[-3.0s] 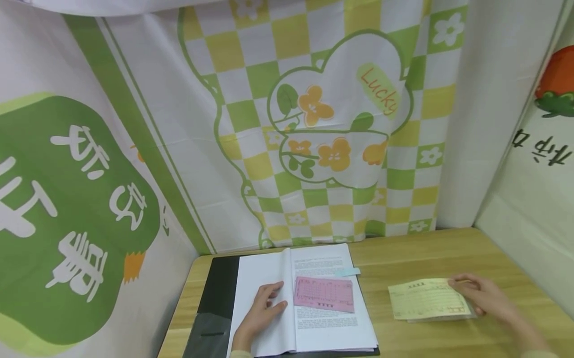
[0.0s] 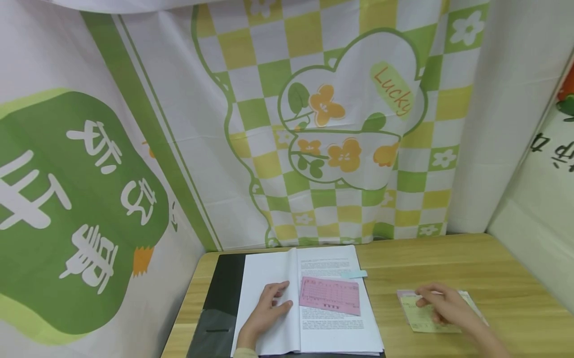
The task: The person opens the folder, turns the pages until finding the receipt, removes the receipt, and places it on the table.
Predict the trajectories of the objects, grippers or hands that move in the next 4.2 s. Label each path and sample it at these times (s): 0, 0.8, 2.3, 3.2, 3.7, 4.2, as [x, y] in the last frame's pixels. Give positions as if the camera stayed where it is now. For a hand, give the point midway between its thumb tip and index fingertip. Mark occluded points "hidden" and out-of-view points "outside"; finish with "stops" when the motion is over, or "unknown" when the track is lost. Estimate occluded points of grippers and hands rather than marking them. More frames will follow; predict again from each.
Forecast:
right hand: [420, 290] [383, 290] [362, 283] [357, 289] [352, 291] [362, 289]

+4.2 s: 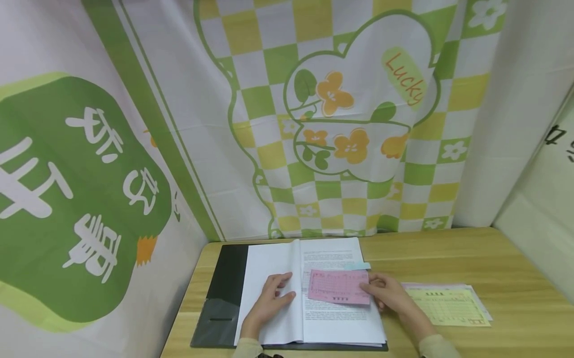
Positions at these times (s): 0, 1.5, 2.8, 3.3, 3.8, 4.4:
pink receipt: [339, 286] [375, 282] hidden [447, 308] stops
right hand: [365, 282] [402, 280] unknown

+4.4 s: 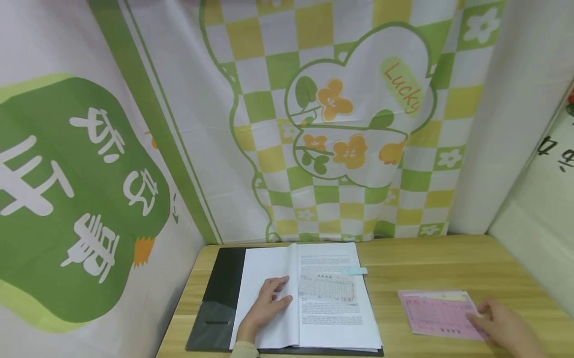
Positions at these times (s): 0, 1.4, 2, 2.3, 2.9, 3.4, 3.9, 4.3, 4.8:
white receipt: [327, 287] [327, 287] [327, 287] [327, 287] [328, 287] [330, 285] [332, 286] [339, 288] [357, 286]
right hand: [474, 313] [400, 293] [374, 289] [366, 290] [359, 291] [359, 292] [361, 291] [370, 291] [390, 290]

